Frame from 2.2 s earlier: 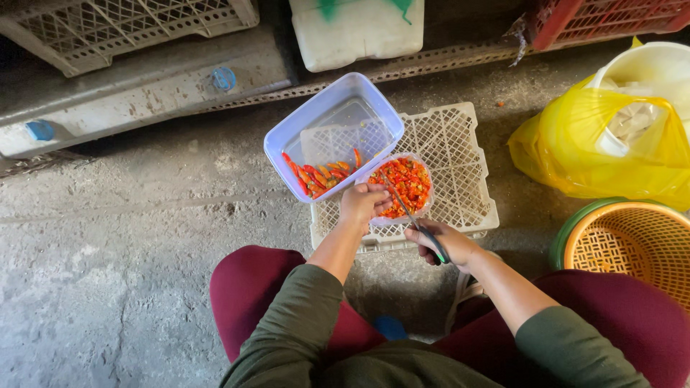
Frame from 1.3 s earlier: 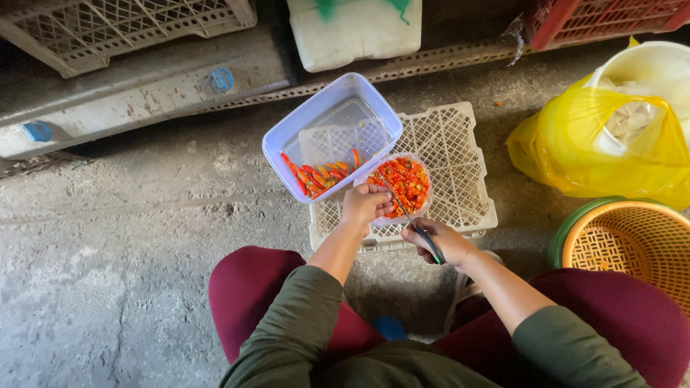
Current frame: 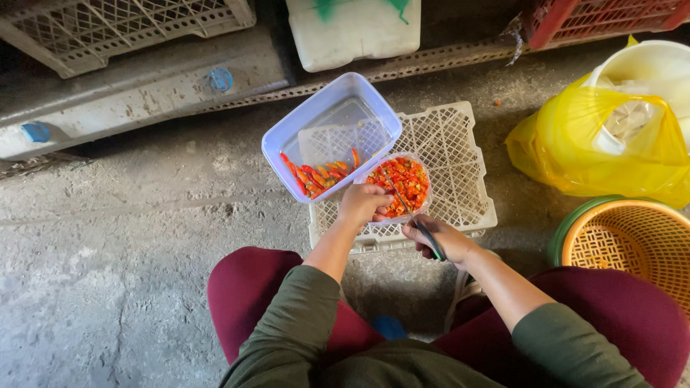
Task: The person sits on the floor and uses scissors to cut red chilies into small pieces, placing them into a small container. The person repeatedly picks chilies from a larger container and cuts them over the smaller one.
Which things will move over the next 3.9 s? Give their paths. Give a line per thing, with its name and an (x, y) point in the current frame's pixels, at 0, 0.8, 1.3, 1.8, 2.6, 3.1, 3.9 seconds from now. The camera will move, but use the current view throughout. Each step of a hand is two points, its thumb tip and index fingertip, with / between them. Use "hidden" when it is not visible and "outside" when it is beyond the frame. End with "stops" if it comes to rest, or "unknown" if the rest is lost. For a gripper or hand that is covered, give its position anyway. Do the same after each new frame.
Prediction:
left hand: (390, 197)/(387, 196) (391, 200)/(389, 198) (390, 201)/(388, 199) (389, 199)/(387, 202) (387, 196)/(387, 200) (385, 198)/(379, 201) (390, 161)/(398, 159)

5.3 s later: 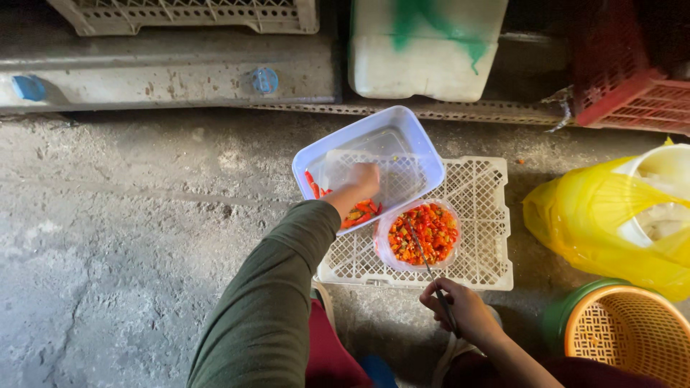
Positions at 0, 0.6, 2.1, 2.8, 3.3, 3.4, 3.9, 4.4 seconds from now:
handful of orange and yellow chilies: hidden (374, 156) (396, 234) stops
single orange-red chili: hidden (393, 157) (377, 153) stops
left hand: (373, 180)/(375, 178) (372, 156)/(376, 145) (392, 240)/(393, 230) stops
right hand: (422, 297)/(426, 301) (426, 293)/(431, 295) (418, 288)/(417, 289) (417, 293)/(418, 293) (421, 282)/(422, 290) (418, 281)/(424, 292) (418, 284)/(418, 289) (416, 287)/(420, 294)

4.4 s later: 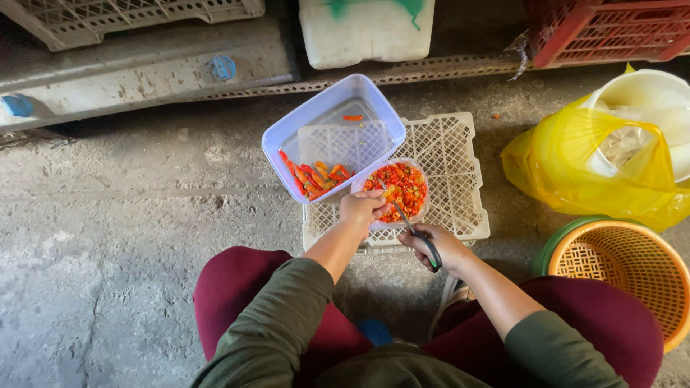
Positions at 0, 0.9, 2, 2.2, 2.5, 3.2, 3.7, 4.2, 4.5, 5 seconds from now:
left hand: (382, 199)/(383, 193) (382, 194)/(381, 191) (387, 198)/(384, 198) (385, 195)/(384, 195) (385, 194)/(381, 194) (384, 193)/(381, 192) (392, 194)/(385, 197) (345, 172)/(336, 165) (354, 150)/(349, 150) (372, 168)/(372, 161)

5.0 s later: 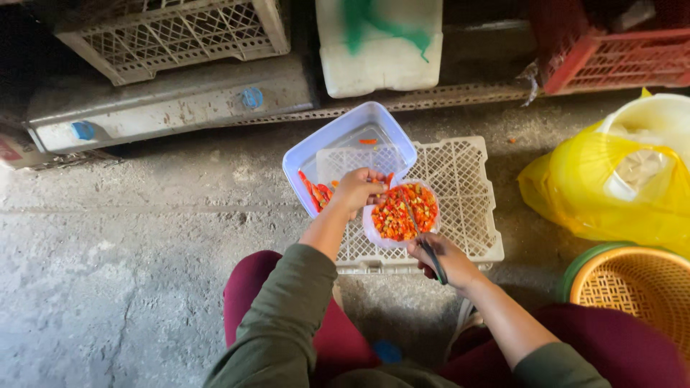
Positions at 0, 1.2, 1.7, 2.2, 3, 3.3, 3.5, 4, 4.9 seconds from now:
black-handled scissors: (422, 239) (412, 247) stops
handful of red and orange chilies: (385, 184) (386, 223) (388, 223) (387, 221) (388, 221) (388, 221) (389, 222) (387, 216) (382, 207)
left hand: (384, 188)/(385, 181) (388, 220)/(388, 216) (388, 220)/(388, 217) (386, 216)/(385, 214) (388, 216)/(384, 213) (389, 218)/(386, 215) (387, 216)/(385, 214) (387, 217)/(383, 212) (384, 211)/(379, 202)
right hand: (408, 247)/(410, 251) (401, 252)/(405, 260) (402, 251)/(404, 259) (400, 254)/(403, 261) (400, 252)/(401, 259) (398, 254)/(403, 263) (397, 257)/(404, 267) (398, 254)/(402, 262) (401, 252)/(407, 259)

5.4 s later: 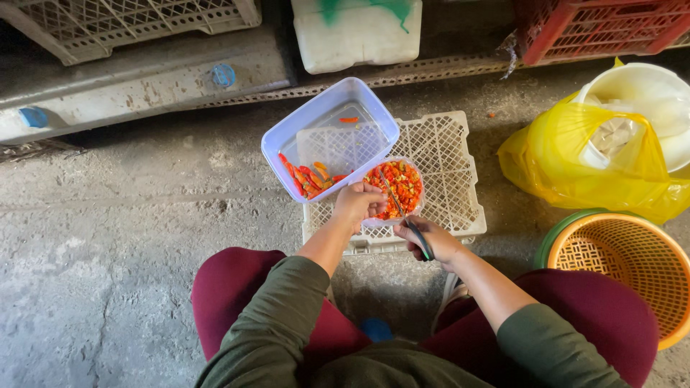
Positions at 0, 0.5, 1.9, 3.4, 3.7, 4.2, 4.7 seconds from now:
black-handled scissors: (406, 219) (406, 220) (403, 222) (434, 131) (428, 133) (412, 145) (425, 217)
single orange-red chili: (348, 120) (348, 120) (348, 120) (348, 120) (357, 118) (368, 119) (377, 189)
left hand: (383, 196)/(378, 193) (381, 195)/(378, 191) (379, 192)/(377, 191) (352, 130)/(350, 118) (353, 129)/(354, 124) (367, 131)/(367, 126) (381, 182)/(382, 175)
right hand: (394, 225)/(399, 233) (396, 228)/(399, 233) (392, 231)/(396, 235) (436, 144)/(440, 137) (431, 145)/(434, 136) (403, 171)/(418, 161) (409, 227)/(413, 225)

